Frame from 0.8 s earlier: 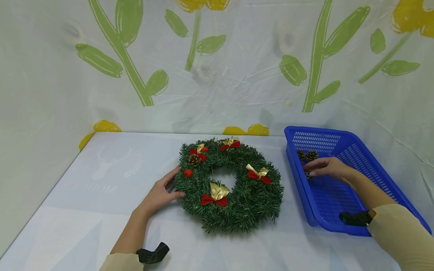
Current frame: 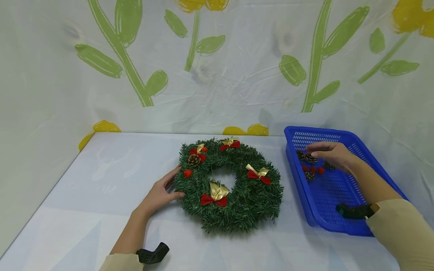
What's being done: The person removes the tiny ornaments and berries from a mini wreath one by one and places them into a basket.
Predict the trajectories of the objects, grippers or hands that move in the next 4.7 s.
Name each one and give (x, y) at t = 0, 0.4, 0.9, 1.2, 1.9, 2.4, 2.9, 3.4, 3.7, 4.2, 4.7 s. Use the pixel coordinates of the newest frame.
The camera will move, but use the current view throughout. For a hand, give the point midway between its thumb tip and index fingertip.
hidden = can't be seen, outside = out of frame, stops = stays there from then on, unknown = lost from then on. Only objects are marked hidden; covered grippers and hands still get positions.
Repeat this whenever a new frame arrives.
right hand: (308, 152) (303, 144) (291, 137) (280, 134) (255, 134) (238, 129) (221, 130) (210, 132) (204, 137) (202, 147) (202, 150)

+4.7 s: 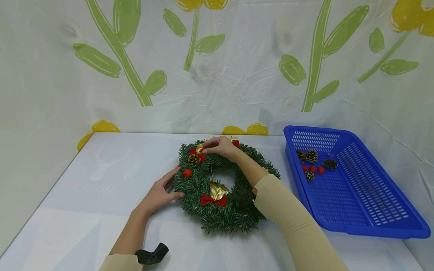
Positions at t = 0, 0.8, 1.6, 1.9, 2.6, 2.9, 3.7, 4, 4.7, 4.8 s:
red berry ornament: (205, 148) (207, 145) (214, 138) (219, 136) (230, 133) (239, 132) (269, 135) (277, 135) (298, 144) (300, 144)
right hand: (201, 150) (204, 145) (212, 138) (216, 137) (229, 133) (239, 132) (269, 135) (278, 135) (298, 144) (300, 144)

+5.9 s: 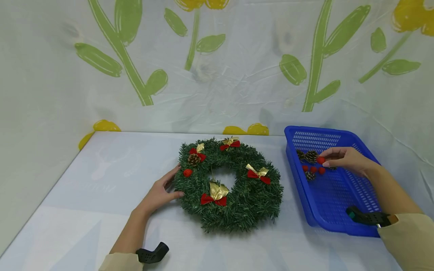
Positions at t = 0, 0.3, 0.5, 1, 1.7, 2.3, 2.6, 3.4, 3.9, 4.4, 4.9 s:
red berry ornament: (321, 160) (322, 165) (321, 170) (320, 177) (319, 181) stops
right hand: (322, 163) (322, 168) (321, 173) (320, 180) (318, 182) (318, 174) (317, 167) (309, 155) (300, 153) (289, 158) (276, 164)

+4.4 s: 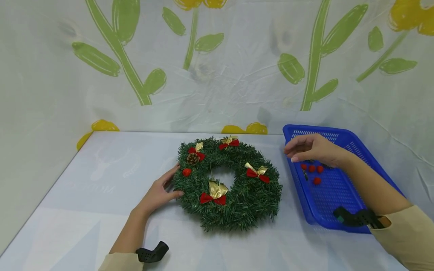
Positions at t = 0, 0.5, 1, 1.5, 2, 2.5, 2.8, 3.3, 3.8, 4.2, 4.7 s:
right hand: (288, 157) (275, 163) (264, 160) (249, 161) (225, 163) (200, 160) (193, 159) (177, 161) (182, 162) (184, 166) (183, 167)

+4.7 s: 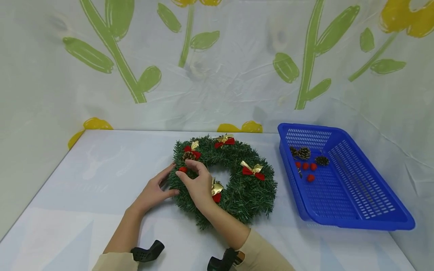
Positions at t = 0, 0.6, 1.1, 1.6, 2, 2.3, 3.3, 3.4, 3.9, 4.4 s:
red berry ornament: (182, 170) (183, 171) (184, 171) (184, 170) (185, 171) (185, 170) (178, 181) (178, 181) (190, 180) (208, 175)
right hand: (179, 166) (179, 168) (178, 169) (178, 169) (178, 169) (178, 169) (171, 182) (172, 183) (184, 181) (204, 178)

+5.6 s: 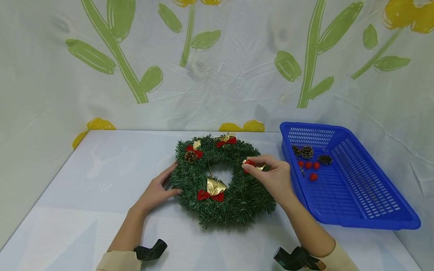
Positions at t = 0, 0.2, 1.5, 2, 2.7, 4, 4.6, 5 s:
red berry ornament: (249, 163) (255, 160) (297, 143) (310, 139) (318, 139) (326, 166) (321, 172) (322, 173)
right hand: (245, 164) (251, 162) (293, 145) (307, 140) (318, 139) (325, 169) (320, 175) (323, 176)

